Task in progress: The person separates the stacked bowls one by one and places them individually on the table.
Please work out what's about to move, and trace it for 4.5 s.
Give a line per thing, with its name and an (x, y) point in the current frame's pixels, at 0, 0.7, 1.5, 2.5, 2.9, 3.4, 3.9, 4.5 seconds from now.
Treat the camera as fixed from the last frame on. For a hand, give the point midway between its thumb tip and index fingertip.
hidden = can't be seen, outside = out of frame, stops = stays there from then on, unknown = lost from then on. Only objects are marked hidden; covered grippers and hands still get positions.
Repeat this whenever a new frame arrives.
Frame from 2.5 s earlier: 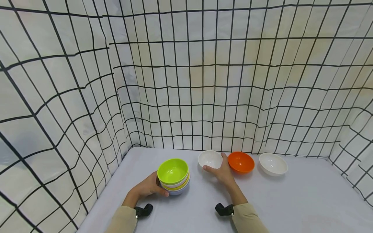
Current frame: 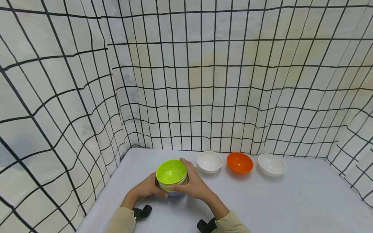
lime green bowl: (171, 172) (171, 172) (171, 172) (172, 171) (172, 171) (173, 169) (176, 165) (191, 157)
right hand: (169, 171) (168, 170) (168, 170) (166, 170) (166, 170) (166, 168) (171, 164) (186, 155)

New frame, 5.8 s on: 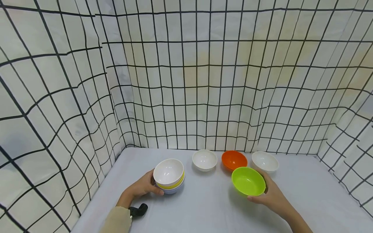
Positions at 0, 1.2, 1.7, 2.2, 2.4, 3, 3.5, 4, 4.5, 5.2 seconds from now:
lime green bowl: (248, 182) (273, 189) (276, 188) stops
right hand: (241, 179) (267, 187) (271, 187) (273, 187) (273, 186) (274, 186) (274, 186) (273, 186) (273, 185) (273, 172)

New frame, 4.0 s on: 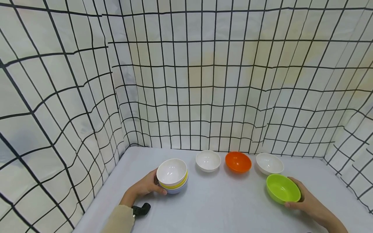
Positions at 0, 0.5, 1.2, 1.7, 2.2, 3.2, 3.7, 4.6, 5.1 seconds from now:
right hand: (278, 188) (278, 188) (278, 175) (254, 174) (220, 171) (172, 167) (168, 168) stops

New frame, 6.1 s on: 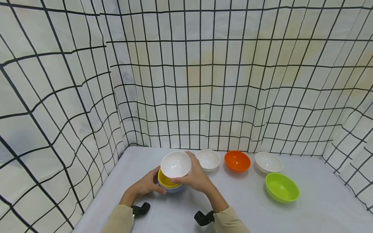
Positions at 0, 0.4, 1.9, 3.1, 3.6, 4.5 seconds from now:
deep white bowl: (176, 165) (178, 164) (188, 160) (209, 170) (223, 182) (236, 187)
right hand: (171, 164) (172, 163) (182, 159) (202, 169) (217, 181) (229, 184)

